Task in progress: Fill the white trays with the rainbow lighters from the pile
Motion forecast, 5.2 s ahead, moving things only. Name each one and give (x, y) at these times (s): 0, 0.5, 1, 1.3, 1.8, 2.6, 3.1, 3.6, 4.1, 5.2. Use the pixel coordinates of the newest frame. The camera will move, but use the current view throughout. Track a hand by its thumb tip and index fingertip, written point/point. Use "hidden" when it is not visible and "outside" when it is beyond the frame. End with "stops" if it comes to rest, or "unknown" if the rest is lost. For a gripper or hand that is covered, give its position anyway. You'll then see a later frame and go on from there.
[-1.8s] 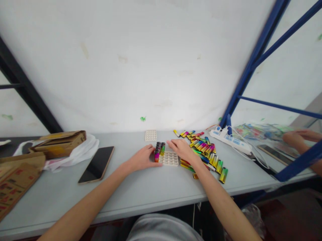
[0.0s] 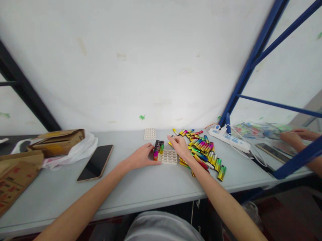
silver-gold rainbow lighter: (175, 139) (172, 139) (170, 142) (174, 138) (164, 152) (162, 153) stops
silver-gold rainbow lighter: (175, 131) (175, 131) (175, 131) (175, 131) (175, 131) (175, 131) (176, 131) (173, 132) (170, 133) (171, 139)
right hand: (168, 136)/(175, 145) (167, 138)/(174, 146) (166, 141)/(171, 148) (168, 136)/(170, 142) (160, 148)/(168, 153) (160, 148)/(166, 153) (176, 132)/(176, 131) (172, 129)/(172, 126) (169, 131)/(167, 135) (167, 140)/(172, 146)

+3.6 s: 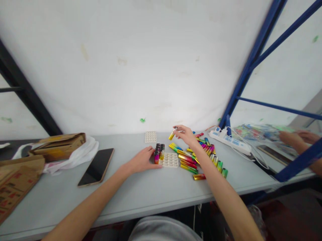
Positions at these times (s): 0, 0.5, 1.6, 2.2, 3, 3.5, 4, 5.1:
silver-gold rainbow lighter: (173, 134) (171, 136) (171, 142) (167, 150) (162, 157) stops
green-gold rainbow lighter: (189, 169) (189, 169) (189, 169) (189, 169) (189, 169) (189, 169) (189, 168) (183, 140)
right hand: (173, 131)/(172, 128) (169, 133)/(168, 137) (167, 142)/(173, 148) (164, 144)/(168, 150) (158, 156)/(166, 158) (177, 151)/(179, 153) (191, 170)/(191, 168) (180, 136)/(183, 142)

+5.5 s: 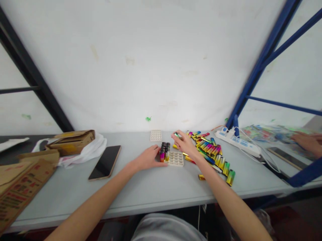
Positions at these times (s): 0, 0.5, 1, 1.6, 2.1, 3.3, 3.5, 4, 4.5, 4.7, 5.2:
green-gold rainbow lighter: (177, 136) (176, 141) (177, 142) (175, 145) (168, 156) (167, 157) stops
silver-gold rainbow lighter: hidden hidden hidden hidden hidden (194, 148) (192, 148) (185, 145) (181, 139) (184, 143) (185, 143)
right hand: (171, 135)/(172, 138) (175, 135)/(177, 144) (176, 135)/(178, 145) (174, 136)/(170, 140) (166, 156)/(169, 153) (191, 150)/(192, 151) (189, 148)/(189, 150) (183, 138)/(187, 144) (177, 137)/(179, 147) (179, 139)/(187, 148) (179, 140)/(186, 150)

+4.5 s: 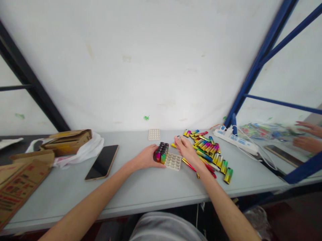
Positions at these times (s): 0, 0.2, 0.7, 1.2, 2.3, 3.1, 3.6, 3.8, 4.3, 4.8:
silver-gold rainbow lighter: (179, 139) (182, 142) (183, 142) (182, 141) (171, 150) stops
red-gold rainbow lighter: (189, 165) (189, 165) (189, 165) (189, 165) hidden (189, 164) (186, 142) (184, 141) (179, 140) (184, 141)
right hand: (175, 137)/(177, 146) (177, 138)/(185, 148) (177, 139)/(184, 149) (177, 139)/(182, 148) (171, 150)/(173, 153) (191, 165)/(195, 165) (183, 141)/(186, 143) (182, 136)/(183, 140) (177, 137)/(175, 141) (179, 140)/(184, 148)

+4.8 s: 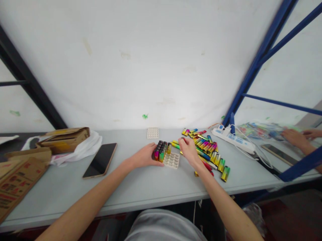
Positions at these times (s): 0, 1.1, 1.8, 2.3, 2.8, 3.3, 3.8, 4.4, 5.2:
red-gold rainbow lighter: (182, 140) (181, 140) (171, 149) (168, 152) stops
red-gold rainbow lighter: (187, 156) (187, 156) (187, 156) (187, 156) (187, 156) (187, 150) (182, 143) (178, 141) (177, 145)
right hand: (178, 138)/(182, 147) (175, 138)/(177, 145) (170, 148)/(174, 155) (167, 151)/(172, 154) (185, 152)/(189, 155) (185, 152)/(187, 152) (180, 137)/(181, 142) (172, 140)/(176, 147) (171, 144)/(176, 151)

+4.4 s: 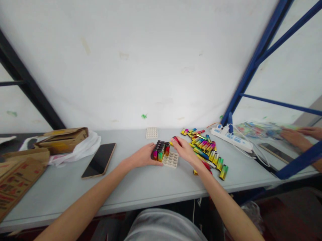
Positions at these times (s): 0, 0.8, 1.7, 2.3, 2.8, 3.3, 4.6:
red-gold rainbow lighter: (177, 141) (175, 145) (175, 144) (170, 150) (167, 153) (166, 154) hidden
right hand: (170, 140)/(175, 147) (170, 144)/(175, 151) (171, 145)/(170, 146) (168, 151)/(168, 152) (166, 154)/(170, 156) (175, 147)/(176, 148) (187, 133)/(185, 132)

